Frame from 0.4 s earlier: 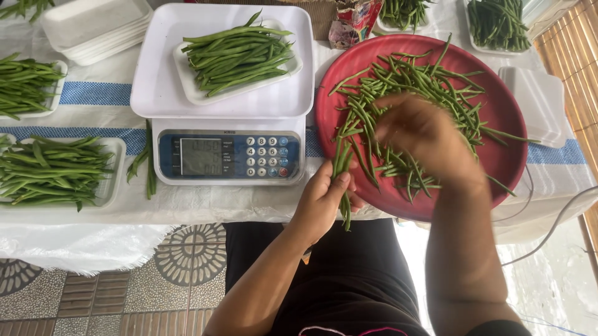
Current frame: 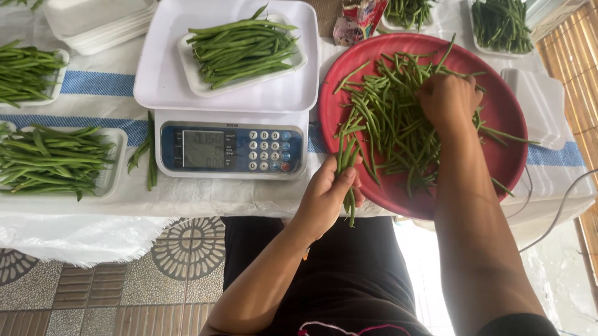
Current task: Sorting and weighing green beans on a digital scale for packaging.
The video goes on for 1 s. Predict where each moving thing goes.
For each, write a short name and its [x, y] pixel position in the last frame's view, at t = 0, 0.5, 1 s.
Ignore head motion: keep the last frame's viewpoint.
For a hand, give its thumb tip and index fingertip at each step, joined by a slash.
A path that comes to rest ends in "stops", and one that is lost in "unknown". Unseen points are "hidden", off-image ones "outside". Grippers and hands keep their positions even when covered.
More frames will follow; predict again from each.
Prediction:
single green bean: hidden [426, 88] [359, 184]
right hand: [419, 90]/[423, 89] [425, 87]/[427, 79] [362, 167]/[358, 173]

